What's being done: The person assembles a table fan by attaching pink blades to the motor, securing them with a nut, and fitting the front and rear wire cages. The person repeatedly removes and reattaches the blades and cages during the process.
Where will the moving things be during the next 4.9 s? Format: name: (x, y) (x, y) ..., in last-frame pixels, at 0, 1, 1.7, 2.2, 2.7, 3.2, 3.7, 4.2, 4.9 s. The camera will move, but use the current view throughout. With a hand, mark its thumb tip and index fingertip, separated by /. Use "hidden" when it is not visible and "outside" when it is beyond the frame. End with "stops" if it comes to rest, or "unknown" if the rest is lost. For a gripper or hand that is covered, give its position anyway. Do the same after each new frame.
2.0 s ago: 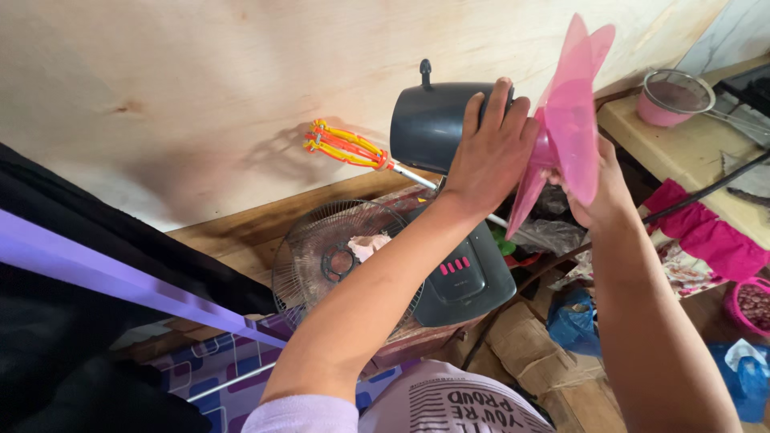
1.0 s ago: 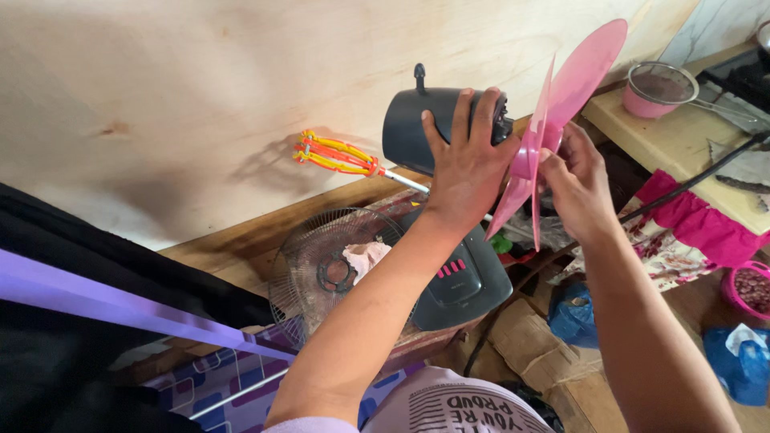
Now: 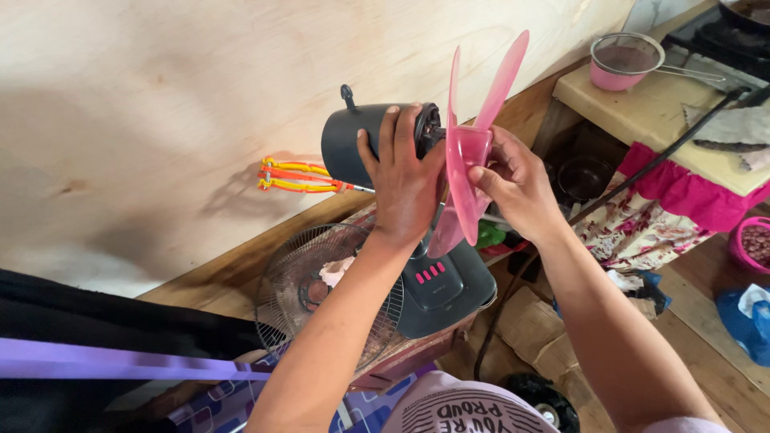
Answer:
pink fan blades: (469, 150) (483, 144) (496, 129) (497, 122) (491, 120) (493, 125) (491, 125) (483, 131) (481, 133)
dark table fan body: (373, 168) (360, 171) (385, 196) (375, 172) stops
left hand: (446, 157)/(450, 140) (446, 175)/(448, 114) (368, 134)/(332, 105) (448, 146)/(458, 112) (454, 134)/(456, 133) (458, 134)/(459, 138) (463, 131)/(466, 127) (452, 138)/(452, 138) (451, 139)/(449, 140)
right hand: (471, 169)/(471, 132) (488, 151)/(480, 122) (489, 140)/(476, 111) (504, 147)/(488, 116) (490, 150)/(485, 127) (491, 145)/(489, 128) (490, 142)/(479, 116) (484, 155)/(474, 108) (485, 162)/(473, 111)

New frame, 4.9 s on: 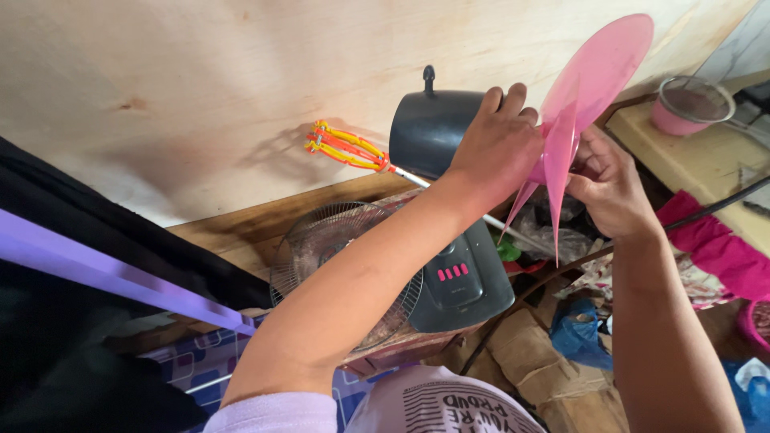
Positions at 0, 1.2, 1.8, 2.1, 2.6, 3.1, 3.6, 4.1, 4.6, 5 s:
pink fan blades: (557, 147) (581, 146) (587, 147) (579, 144) (576, 143) (578, 141) (579, 150) (580, 169) (549, 145) (547, 137)
dark table fan body: (436, 166) (466, 190) (465, 191) (465, 191) (463, 191) (464, 190) (471, 199) (470, 201) (459, 194) (455, 192)
left hand: (525, 147)/(521, 147) (445, 144)/(421, 97) (446, 143)/(421, 98) (447, 143)/(421, 98) (447, 141)/(422, 98) (447, 140)/(420, 99) (434, 122)/(434, 101) (439, 83)/(453, 84) (426, 89)/(445, 92) (425, 90)/(441, 92)
right hand: (554, 176)/(553, 124) (580, 173)/(578, 142) (582, 176)/(590, 137) (585, 175)/(584, 127) (577, 174)/(578, 125) (565, 172)/(573, 125) (569, 183)/(570, 142) (677, 128)/(646, 106) (604, 79)/(594, 59) (596, 98)/(589, 75)

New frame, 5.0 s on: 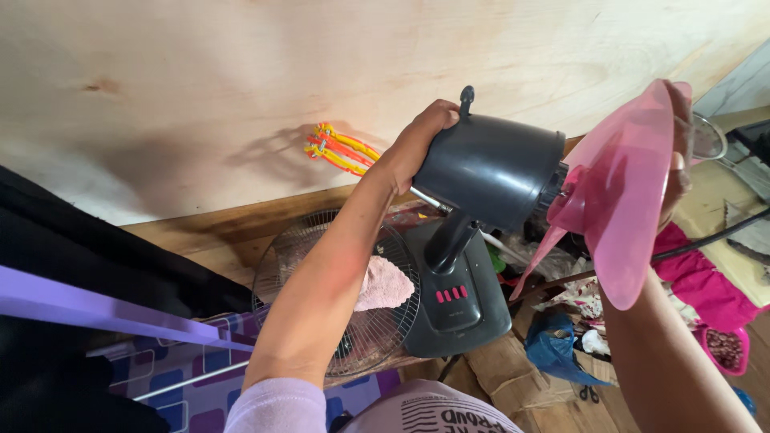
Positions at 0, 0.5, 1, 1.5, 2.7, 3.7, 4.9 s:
pink fan blades: (602, 195) (598, 196) (596, 196) (596, 216) (576, 211) stops
round wire fan cage: (359, 313) (359, 313) (359, 313) (359, 313) (323, 297) (315, 290) (332, 260)
left hand: (451, 116)/(466, 117) (451, 112)/(467, 116) (449, 114)/(467, 117) (492, 151)/(452, 102) (302, 342)/(241, 339) (293, 345)/(252, 331) (276, 306)/(280, 314)
right hand: (666, 159)/(654, 129) (645, 167)/(635, 143) (653, 161)/(641, 140) (703, 174)/(700, 149) (563, 260)/(580, 205) (612, 242)/(619, 216) (445, 319)/(443, 301)

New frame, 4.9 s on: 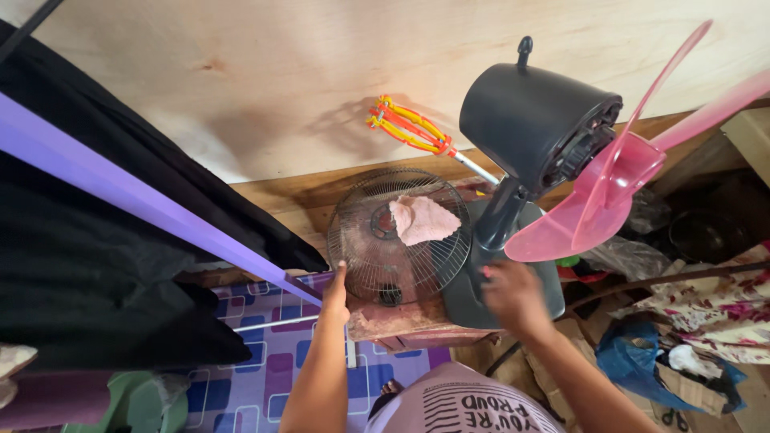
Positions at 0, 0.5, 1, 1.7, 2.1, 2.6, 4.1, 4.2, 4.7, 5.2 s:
pink fan blades: (620, 172) (620, 172) (620, 172) (620, 172) (620, 172) (620, 172) (633, 192) (632, 195) (618, 194) (615, 194)
dark table fan body: (511, 195) (511, 195) (511, 195) (511, 195) (511, 195) (511, 195) (516, 267) (518, 270) (524, 278) (517, 276)
round wire fan cage: (393, 231) (389, 227) (352, 207) (401, 160) (398, 149) (396, 158) stops
pale pink cloth: (422, 220) (420, 208) (464, 270) (482, 308) (470, 286) (386, 232) (409, 262) stops
left hand: (342, 264)/(346, 273) (322, 248)/(331, 260) (247, 221)/(257, 244) (332, 125)/(329, 149) (344, 141)/(324, 128) (384, 245)/(367, 222) (551, 64)/(503, 81) (544, 73)/(522, 111) (536, 79)/(545, 105) (523, 81)/(516, 101)
right hand: (490, 287)/(489, 270) (411, 223)/(398, 209) (480, 260)/(473, 255) (502, 306)/(498, 299) (482, 291)/(485, 273) (399, 266)/(392, 238) (609, 234)/(698, 165) (603, 235)/(695, 168) (584, 235)/(676, 171) (578, 231)/(672, 170)

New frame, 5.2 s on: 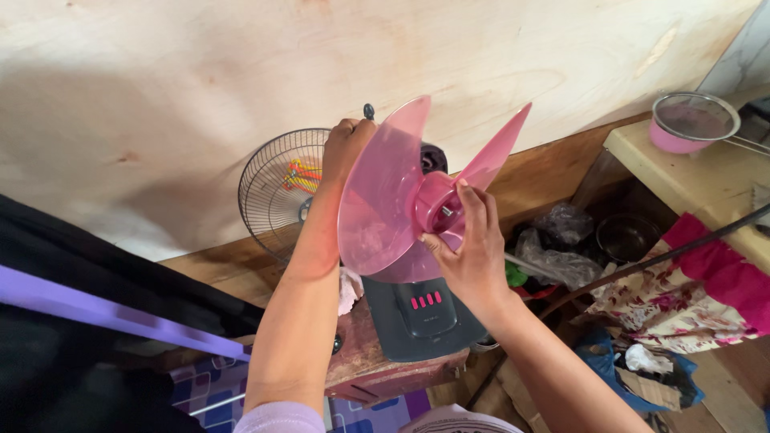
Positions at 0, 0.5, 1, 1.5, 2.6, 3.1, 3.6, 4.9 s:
pink fan blades: (433, 204) (427, 199) (437, 196) (437, 197) (452, 191) (479, 176) (496, 171) (446, 207)
dark table fan body: (416, 284) (414, 286) (412, 281) (387, 204) (400, 247) (403, 256) (403, 223) (400, 216)
left hand: (368, 127)/(373, 141) (377, 133)/(374, 142) (373, 129)/(369, 136) (360, 118)/(362, 127) (406, 206)/(393, 155) (434, 221)/(410, 148) (438, 219)/(413, 148) (387, 98)/(374, 119)
right hand: (422, 237)/(462, 181) (419, 235)/(455, 175) (423, 232)/(467, 170) (423, 232)/(469, 177) (456, 226)/(467, 163) (462, 213)/(468, 161) (475, 209)/(488, 168) (437, 242)/(476, 190)

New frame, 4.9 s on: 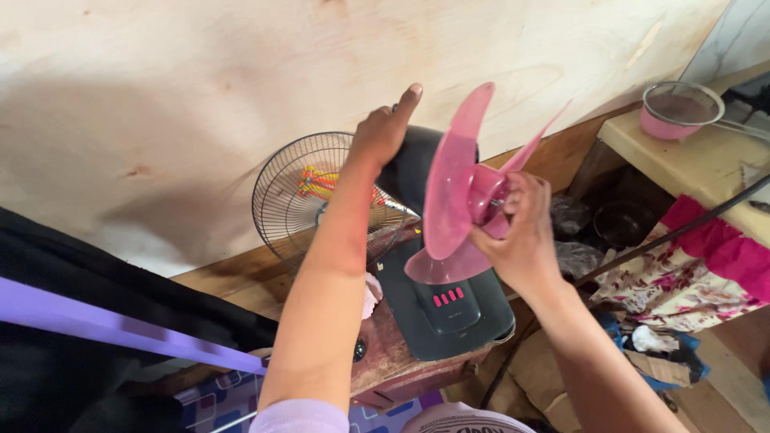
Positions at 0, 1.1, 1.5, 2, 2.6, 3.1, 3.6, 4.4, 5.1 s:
pink fan blades: (476, 196) (486, 187) (481, 186) (479, 184) (471, 184) (485, 180) (478, 191) (492, 175) (479, 155)
dark table fan body: (421, 210) (448, 277) (449, 277) (448, 282) (445, 282) (421, 208) (431, 212) stops
left hand: (415, 90)/(394, 115) (409, 116)/(405, 116) (411, 109)/(407, 115) (414, 103)/(399, 118) (413, 116)/(405, 112) (444, 203)/(443, 173) (355, 184)/(376, 166) (419, 226)/(411, 202) (455, 221)/(450, 178)
right hand: (474, 230)/(513, 174) (489, 223)/(507, 152) (479, 218)/(503, 148) (468, 214)/(505, 149) (469, 211)/(498, 150) (473, 208)/(515, 133) (501, 238)/(483, 216) (504, 216)/(503, 213) (490, 185)/(516, 140)

